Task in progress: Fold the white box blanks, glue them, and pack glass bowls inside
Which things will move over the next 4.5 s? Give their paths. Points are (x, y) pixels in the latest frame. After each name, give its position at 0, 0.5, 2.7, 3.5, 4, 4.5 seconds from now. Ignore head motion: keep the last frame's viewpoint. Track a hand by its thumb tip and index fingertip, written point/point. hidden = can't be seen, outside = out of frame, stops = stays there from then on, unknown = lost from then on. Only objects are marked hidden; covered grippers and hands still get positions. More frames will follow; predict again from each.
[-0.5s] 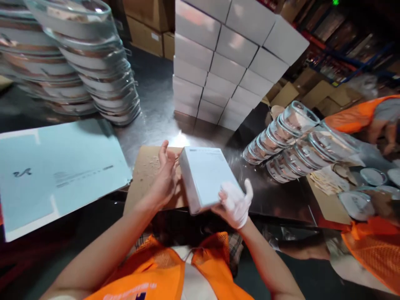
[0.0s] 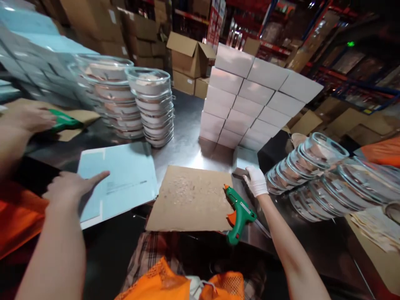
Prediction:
green hot glue gun: (239, 208) (239, 208) (239, 208) (254, 211) (253, 222) (251, 234)
white folding box: (119, 179) (169, 199) (209, 255) (192, 244) (210, 232) (198, 237)
right hand: (245, 174)/(245, 168) (239, 216)/(242, 199) (234, 247)/(244, 229) (248, 224)/(251, 227) unknown

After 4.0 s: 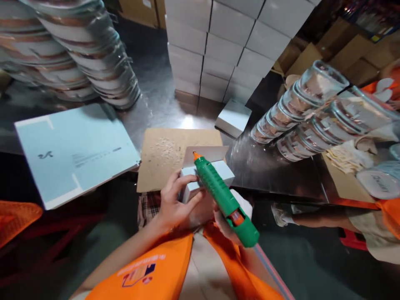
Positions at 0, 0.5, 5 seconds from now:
green hot glue gun: (243, 169) (241, 179) (244, 162)
white folding box: (203, 183) (193, 189) (197, 166)
glass bowl with lid: (325, 81) (325, 81) (199, 168)
left hand: (199, 190)/(196, 181) (185, 191)/(180, 181) (181, 192)/(181, 173)

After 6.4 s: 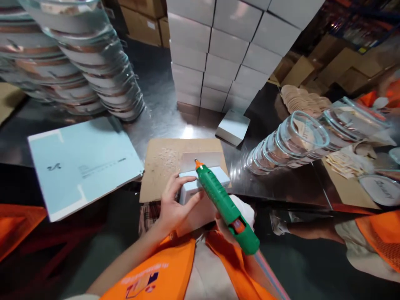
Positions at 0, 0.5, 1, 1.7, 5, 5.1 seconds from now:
green hot glue gun: (225, 207) (226, 187) (227, 171) stops
white folding box: (201, 196) (193, 197) (195, 203) (194, 210) (211, 119) (211, 119)
white folding box: (84, 167) (84, 167) (84, 167) (84, 167) (168, 208) (172, 223)
left hand: (197, 191)/(193, 182) (187, 194)/(182, 185) (184, 195)/(180, 185) (188, 193)/(182, 190) (140, 211)/(153, 199) (147, 218)/(157, 199)

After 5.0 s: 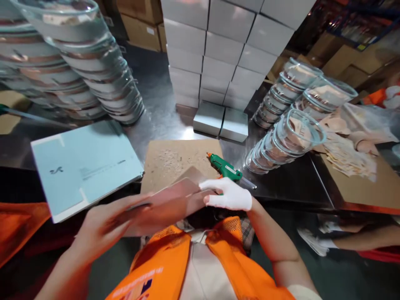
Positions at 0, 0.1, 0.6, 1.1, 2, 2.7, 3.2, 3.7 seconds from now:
green hot glue gun: (224, 167) (224, 167) (224, 167) (224, 167) (248, 167) (219, 197) (228, 165) (223, 162)
white folding box: (166, 207) (169, 221) (167, 202) (196, 208) (187, 203) (198, 193) (191, 198) (200, 208)
left hand: (138, 209)/(151, 198) (145, 217)/(155, 198) (152, 215)/(152, 197) (183, 222)/(183, 203) (180, 195)/(177, 189) (197, 194)/(194, 187) (181, 195)/(176, 188) (189, 202)/(183, 190)
right hand: (199, 196)/(196, 189) (195, 216)/(190, 215) (206, 216)/(216, 185) unknown

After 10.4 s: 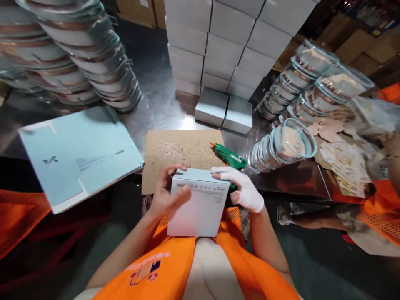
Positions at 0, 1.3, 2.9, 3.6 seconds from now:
white folding box: (197, 204) (187, 101) (180, 99) (180, 99)
white folding box: (80, 157) (80, 157) (166, 196) (192, 218)
left hand: (188, 186)/(179, 173) (184, 93)/(174, 89) (142, 197)/(149, 178) (186, 229)/(196, 200)
right hand: (227, 198)/(210, 178) (249, 164)/(248, 156) (215, 186)/(208, 170) unknown

